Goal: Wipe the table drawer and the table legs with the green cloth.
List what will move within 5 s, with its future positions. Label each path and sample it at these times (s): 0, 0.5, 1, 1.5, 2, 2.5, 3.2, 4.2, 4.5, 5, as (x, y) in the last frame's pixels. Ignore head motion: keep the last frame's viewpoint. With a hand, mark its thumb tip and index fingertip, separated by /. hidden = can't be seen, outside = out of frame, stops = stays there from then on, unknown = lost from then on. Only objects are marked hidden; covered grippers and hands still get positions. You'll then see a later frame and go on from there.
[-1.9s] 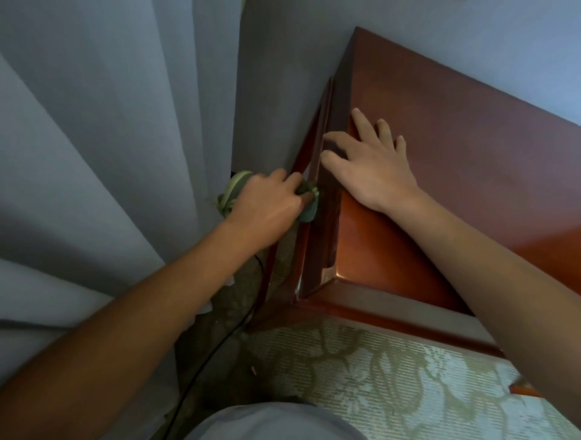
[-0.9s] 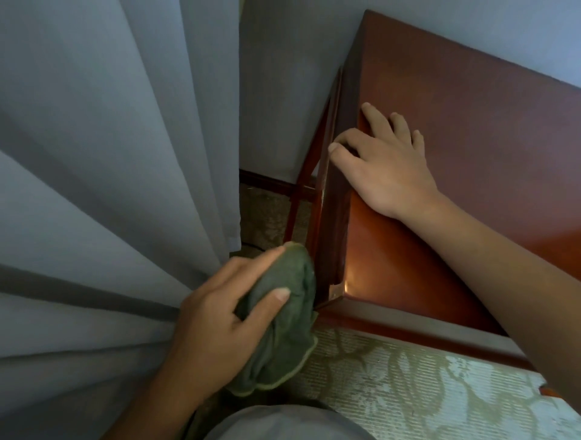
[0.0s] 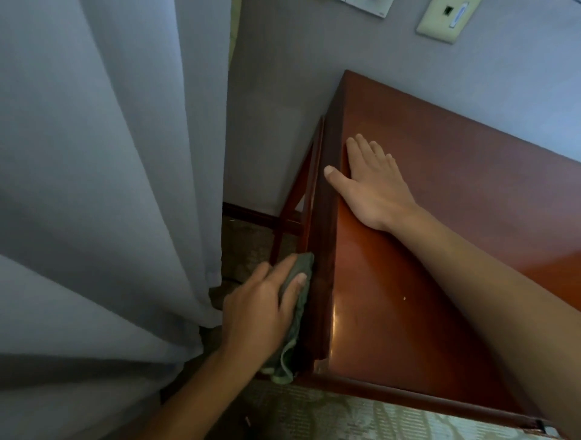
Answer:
green cleaning cloth: (292, 318) (311, 183) (309, 191) (304, 171) (308, 144) (309, 146) (328, 109) (332, 102) (332, 128) (332, 103)
left hand: (297, 277)/(298, 252) (317, 150)/(314, 151) (317, 155)/(316, 149) (319, 143)/(319, 133) (322, 110)/(322, 106) (320, 115)/(320, 110) (323, 103)/(326, 84) (328, 91)/(330, 80) (333, 136)/(339, 114) (333, 95)/(332, 83)
right hand: (329, 166)/(351, 138) (346, 143)/(341, 122) (344, 123)/(354, 102) (344, 123)/(354, 101) (344, 122)/(354, 100) (343, 123)/(353, 100) (345, 122)/(353, 101) (353, 121)/(353, 102) (352, 121)/(352, 102) (347, 122)/(348, 101)

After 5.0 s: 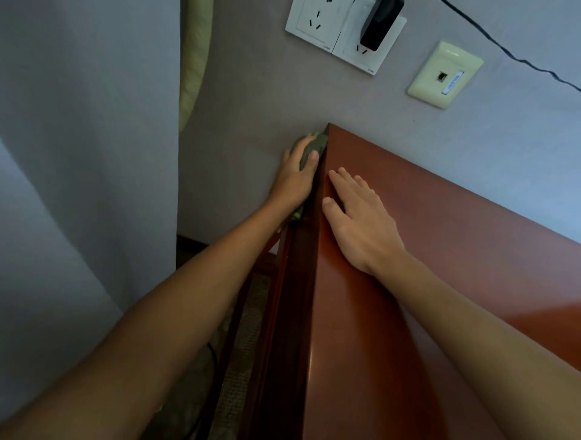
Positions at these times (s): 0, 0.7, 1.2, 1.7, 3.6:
green cleaning cloth: (311, 159) (303, 199) (282, 380) (278, 299) hidden
left hand: (313, 152)/(312, 137) (304, 184)/(306, 168) (287, 408)/(305, 351) (282, 314)/(287, 275) unknown

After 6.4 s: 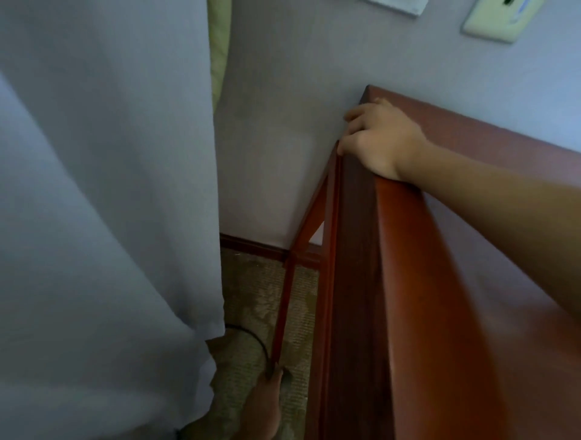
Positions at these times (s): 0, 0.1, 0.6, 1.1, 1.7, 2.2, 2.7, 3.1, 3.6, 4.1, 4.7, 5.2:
green cleaning cloth: hidden (281, 361) (395, 293) (558, 280) outside outside outside outside (409, 439) outside outside outside
right hand: (336, 145)/(339, 159) (345, 136)/(346, 142) (376, 375)/(366, 182) (563, 298)/(564, 226) outside outside outside outside (406, 439)/(421, 417) outside outside outside

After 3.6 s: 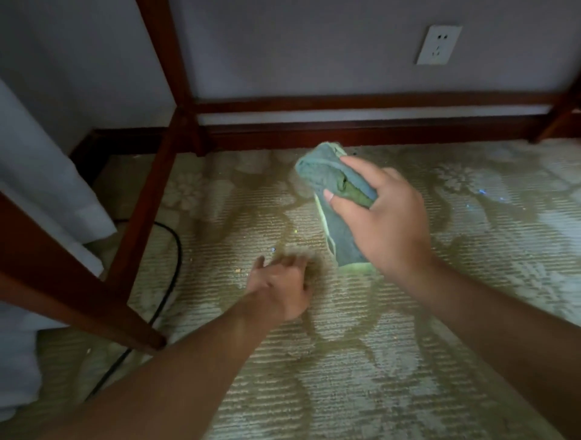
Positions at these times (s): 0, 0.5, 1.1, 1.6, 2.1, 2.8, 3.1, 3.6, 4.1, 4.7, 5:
green cleaning cloth: (336, 195) outside hidden hidden hidden hidden hidden hidden outside outside outside
left hand: (310, 279)/(305, 254) outside unknown
right hand: (328, 192)/(344, 152) outside unknown

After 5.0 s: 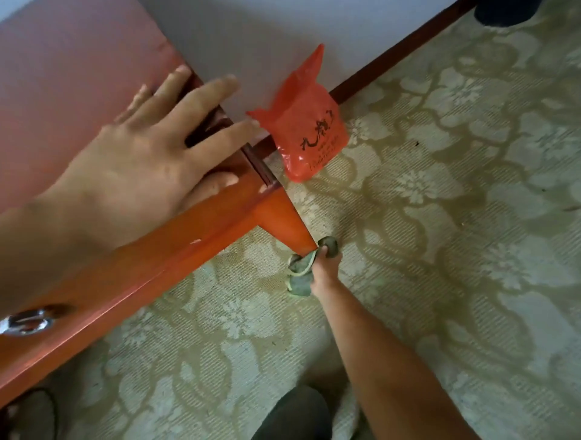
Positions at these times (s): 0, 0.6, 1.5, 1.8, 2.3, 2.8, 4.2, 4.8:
green cleaning cloth: (307, 266) (303, 264) (306, 272) (312, 277) (296, 283) (304, 262) (276, 206) (266, 206)
left hand: (232, 171)/(244, 116) (284, 223)/(296, 199) (286, 288)/(286, 262) (311, 261)/(306, 247) (301, 280)/(295, 263) (309, 265)/(296, 246) (258, 204)/(288, 193) (255, 191)/(273, 198)
right hand: (320, 247)/(326, 248) (321, 245)/(333, 245) (319, 262)/(328, 259) (322, 261)/(327, 254) (325, 244)/(318, 238) (312, 223)/(307, 210) (319, 221)/(308, 215) (321, 222)/(303, 226)

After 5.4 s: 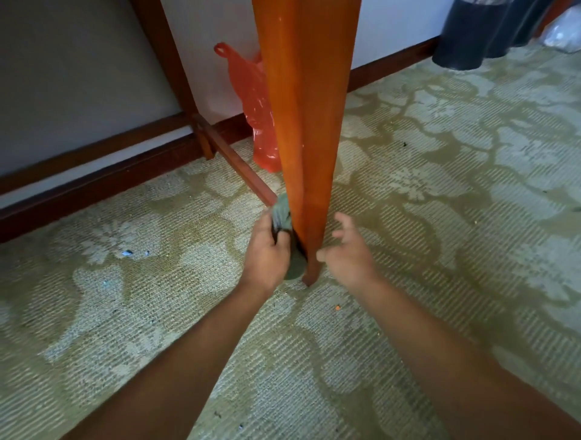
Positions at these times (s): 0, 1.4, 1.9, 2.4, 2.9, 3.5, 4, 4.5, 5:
green cleaning cloth: (287, 231) (325, 235) (286, 202) (301, 200) (292, 195) (291, 196) (245, 149) (244, 154) (221, 132)
right hand: (320, 254)/(334, 213) (306, 219)/(299, 201) (288, 209)/(280, 202) (308, 194)/(301, 183) (303, 251)/(304, 237) (304, 250)/(307, 232) stops

